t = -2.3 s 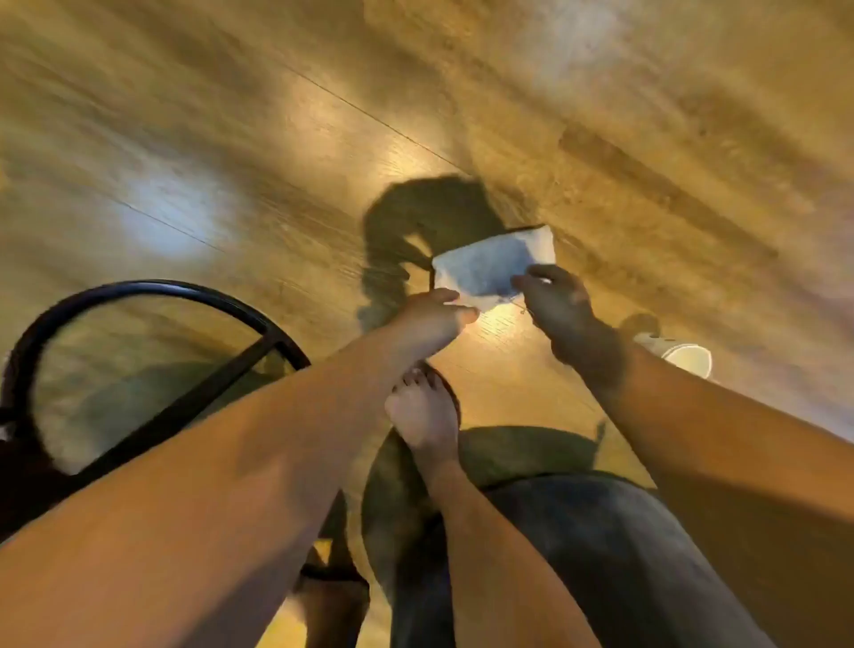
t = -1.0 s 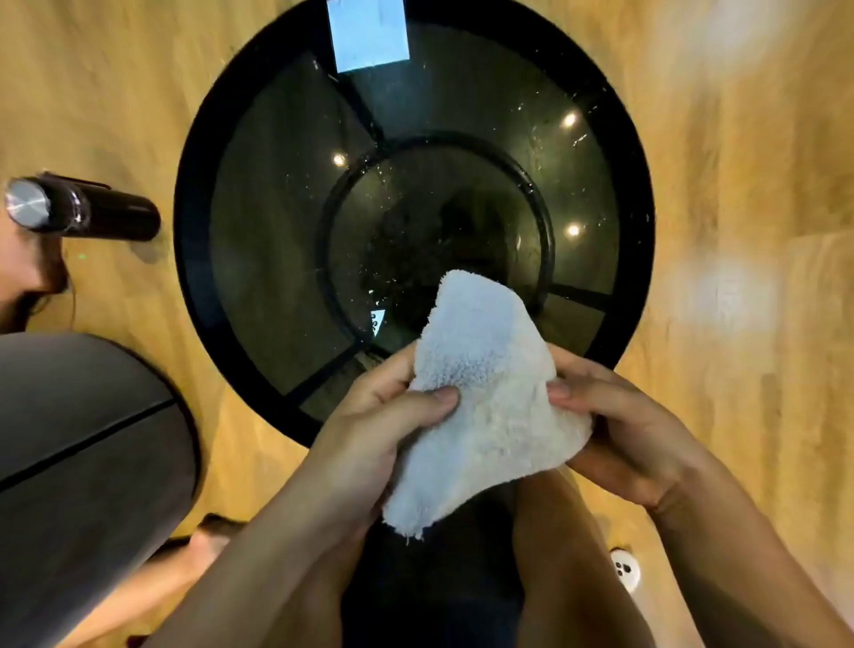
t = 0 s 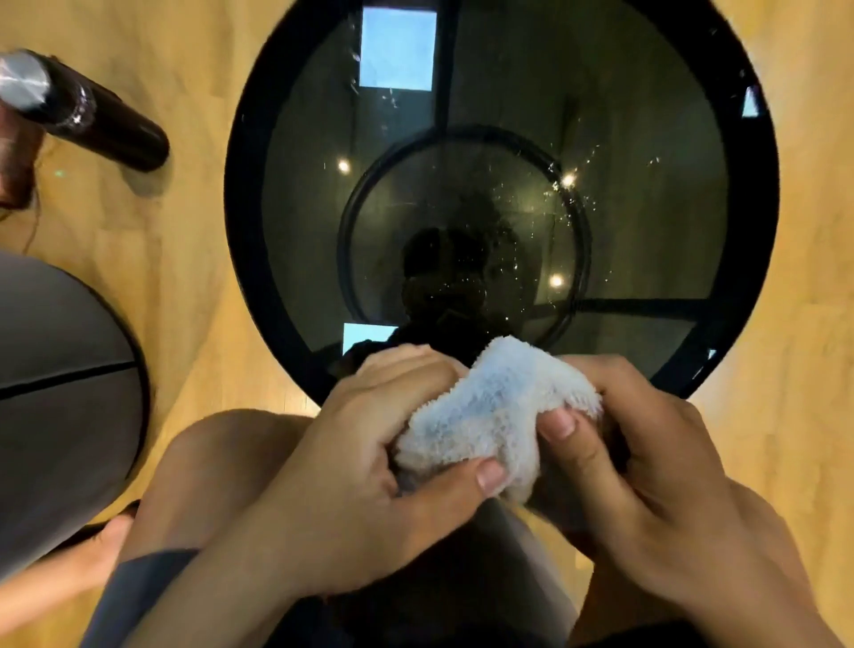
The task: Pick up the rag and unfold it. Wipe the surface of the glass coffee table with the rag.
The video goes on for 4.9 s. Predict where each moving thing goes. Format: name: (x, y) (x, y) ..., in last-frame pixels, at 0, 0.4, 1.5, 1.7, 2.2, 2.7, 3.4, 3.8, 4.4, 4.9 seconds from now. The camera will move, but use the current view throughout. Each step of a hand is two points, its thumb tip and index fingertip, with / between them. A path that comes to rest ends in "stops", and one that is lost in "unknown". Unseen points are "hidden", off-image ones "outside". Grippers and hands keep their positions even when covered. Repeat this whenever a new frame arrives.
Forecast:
white cloth rag: (496, 412) (484, 540) (699, 181) (693, 208) (453, 406) (694, 261) (715, 315) (441, 402) (557, 417) (586, 418)
left hand: (508, 460)/(504, 417) (492, 518)/(498, 469) (434, 380)/(409, 299) (433, 380)/(410, 299) (405, 358)/(388, 272) (403, 348)/(380, 266) (394, 349)/(381, 268) (394, 345)/(379, 268) (396, 345)/(381, 268) (406, 357)/(392, 271)
right hand: (543, 401)/(518, 381) (525, 490)/(524, 489) (660, 203)/(718, 142) (643, 236)/(691, 173) (387, 441)/(399, 393) (667, 290)/(688, 253) (694, 351)/(701, 313) (414, 441)/(417, 401) (529, 441)/(534, 420) (558, 444)/(583, 435)

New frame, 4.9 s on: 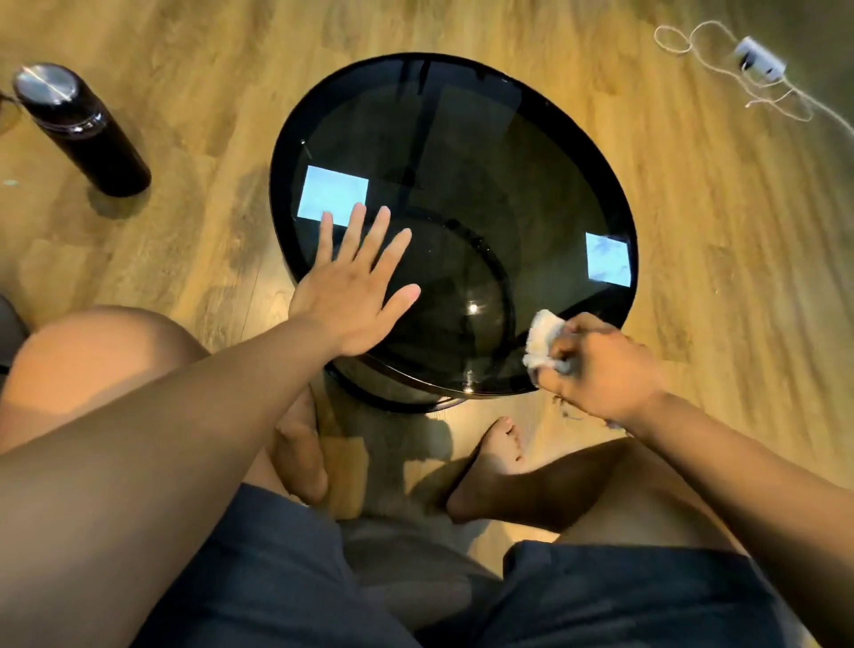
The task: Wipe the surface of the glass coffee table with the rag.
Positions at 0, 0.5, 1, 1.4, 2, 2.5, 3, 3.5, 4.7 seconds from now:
white cloth rag: (547, 345) (495, 395) (472, 434) (480, 364) (559, 341) (504, 384) (489, 433) (482, 418) (473, 424)
left hand: (414, 277)/(399, 225) (419, 329)/(406, 261) (392, 342)/(365, 281) (387, 333)/(367, 289) (381, 333)/(359, 289) (382, 348)/(369, 305) (473, 408)/(475, 401) (444, 365)/(440, 372) (436, 401)/(397, 391)
right hand: (529, 368)/(545, 367) (474, 421)/(489, 419) (456, 448)/(478, 448) (453, 380)/(470, 353) (553, 315)/(566, 307) (523, 391)/(518, 363) (529, 366)/(467, 365) (539, 370)/(502, 371) (537, 409)/(523, 370)

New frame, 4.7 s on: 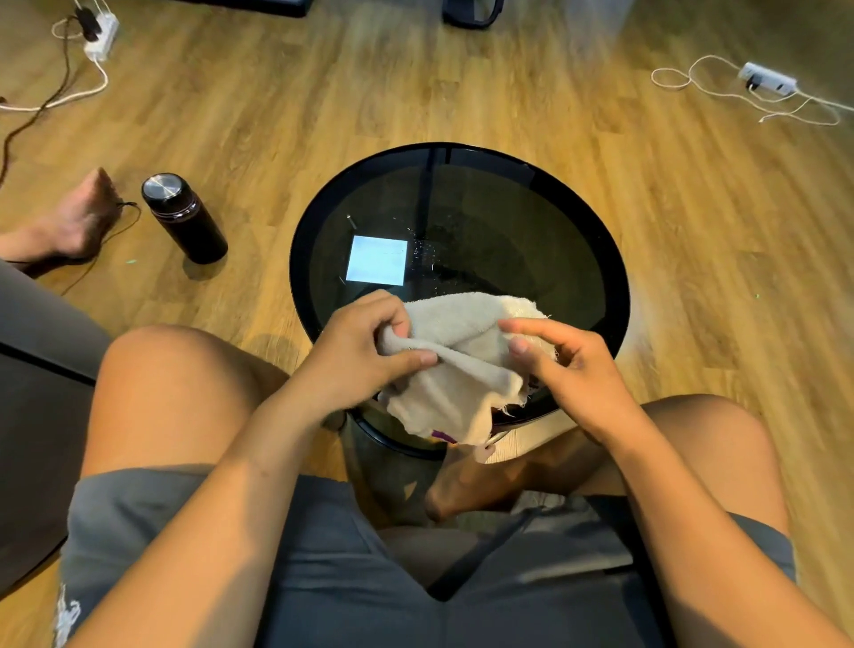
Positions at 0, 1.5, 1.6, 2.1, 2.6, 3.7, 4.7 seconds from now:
white cloth rag: (460, 363) (404, 358) (410, 316) (442, 362) (423, 354) (432, 361) (353, 314)
left hand: (432, 350)/(399, 338) (366, 335)/(365, 303) (378, 301)/(380, 273) (399, 371)/(397, 368) (384, 308)/(353, 287) (339, 253)/(314, 224) (325, 245)/(305, 219)
right hand: (507, 344)/(498, 322) (460, 320)/(446, 315) (486, 288)/(470, 275) (494, 379)/(492, 373) (453, 385)/(444, 356) (427, 371)/(426, 347) (330, 314)/(338, 294)

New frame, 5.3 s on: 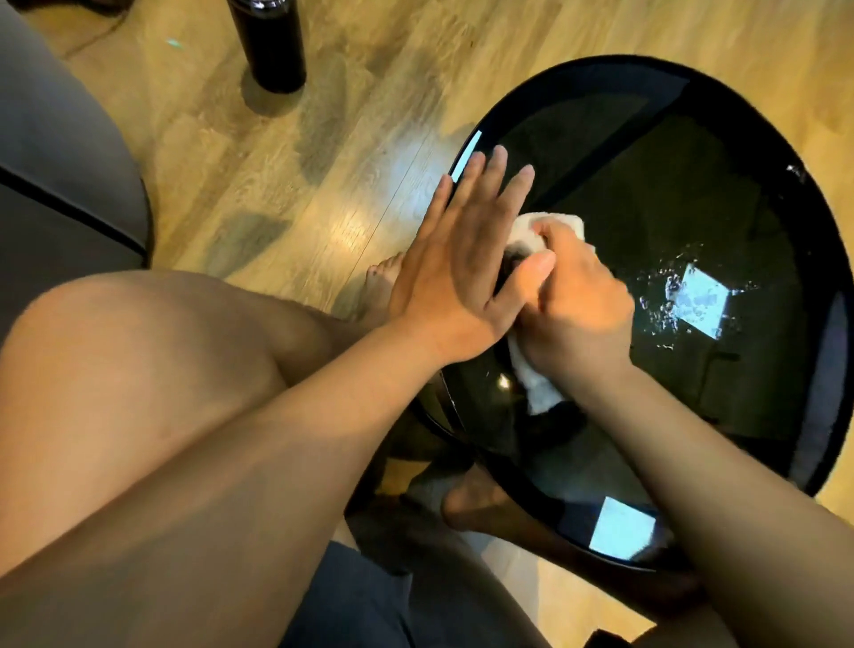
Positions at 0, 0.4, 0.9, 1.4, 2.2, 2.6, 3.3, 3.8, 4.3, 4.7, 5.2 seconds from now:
white cloth rag: (540, 294) (545, 116) (572, 484) (527, 191) (574, 474) (545, 179) (522, 367) (510, 308) (639, 130) (572, 146) (698, 138)
left hand: (536, 247)/(515, 169) (528, 239)/(508, 168) (534, 243)/(513, 177) (529, 245)/(509, 173) (526, 228)/(503, 161) (524, 231)/(499, 168) (536, 232)/(515, 172) (516, 213)/(497, 159) (535, 231)/(507, 163) (547, 238)/(518, 169) (537, 239)/(512, 178)
right hand: (519, 257)/(537, 228) (561, 59)/(589, 55) (543, 494)/(558, 445) (524, 146)/(539, 137) (563, 487)/(561, 439) (552, 119)/(565, 113) (514, 371)/(520, 328) (484, 279)/(494, 261) (690, 75)/(699, 75) (572, 90)/(576, 81) (732, 92)/(737, 80)

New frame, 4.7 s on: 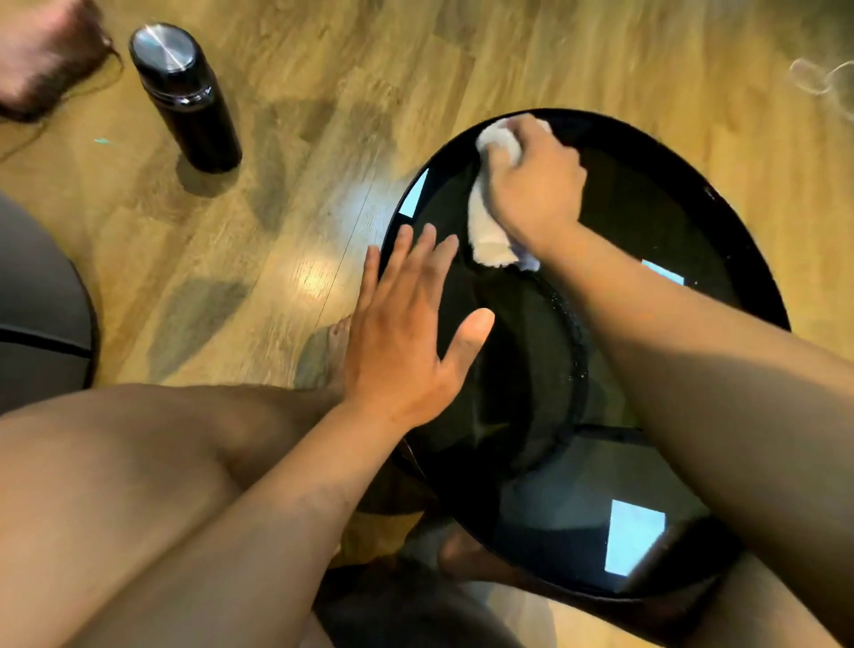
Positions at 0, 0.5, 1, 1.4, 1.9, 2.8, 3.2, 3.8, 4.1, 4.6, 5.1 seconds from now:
white cloth rag: (496, 200) (612, 172) (572, 185) (420, 218) (734, 262) (683, 216) (729, 327) (572, 538) (662, 578) (653, 639) (598, 558)
left hand: (480, 303)/(444, 237) (473, 303)/(442, 245) (465, 295)/(431, 236) (457, 297)/(411, 239) (457, 291)/(420, 236) (468, 302)/(431, 243) (485, 319)/(461, 259) (616, 478)/(608, 419) (675, 555)/(644, 482) (613, 582)/(640, 509) (527, 486)/(521, 425)
right hand: (485, 153)/(489, 143) (631, 132)/(634, 119) (559, 124)/(566, 121) (414, 184)/(413, 155) (774, 261)/(782, 267) (719, 215)/(735, 181) (778, 347)/(788, 335) (599, 534)/(605, 513) (717, 549)/(715, 545) outside/(686, 550) (650, 522)/(682, 471)

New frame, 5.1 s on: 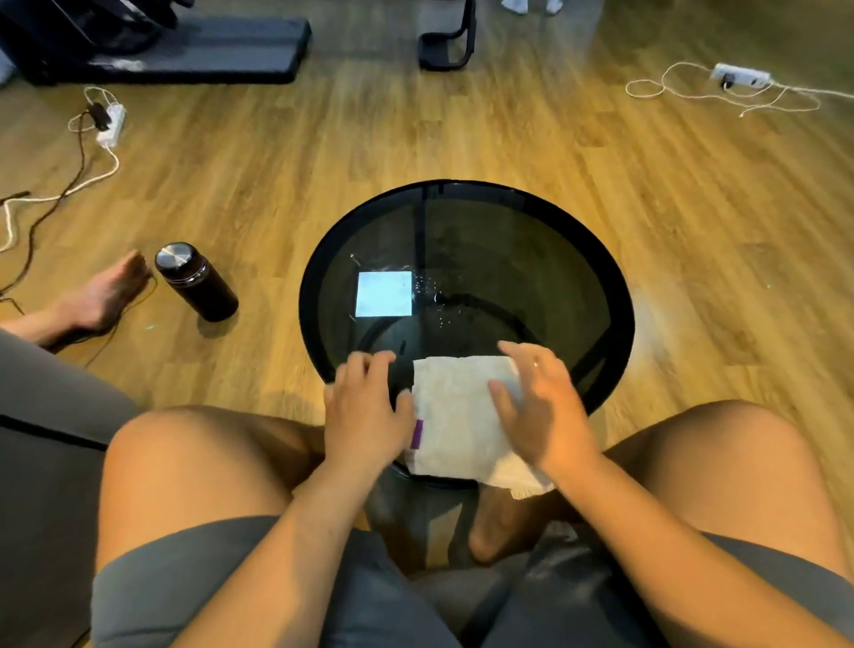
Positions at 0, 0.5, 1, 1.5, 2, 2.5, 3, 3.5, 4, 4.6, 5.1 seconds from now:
white cloth rag: (474, 421) (464, 393) (457, 326) (445, 276) (464, 365) (466, 215) (448, 286) (485, 335) (503, 197) (501, 417) (519, 222)
left hand: (405, 387)/(389, 353) (402, 346)/(383, 313) (407, 338)/(386, 307) (403, 339)/(384, 308) (397, 321)/(373, 292) (419, 343)/(395, 317) (411, 332)/(391, 308) (414, 339)/(394, 312) stops
right hand: (491, 381)/(503, 345) (429, 386)/(433, 348) (426, 294)/(423, 269) (427, 248)/(428, 217) (428, 399)/(438, 358) (445, 215)/(450, 199) (426, 298)/(427, 274) (484, 338)/(470, 313) (488, 200)/(497, 186) (500, 445)/(482, 412) (512, 214)/(520, 211)

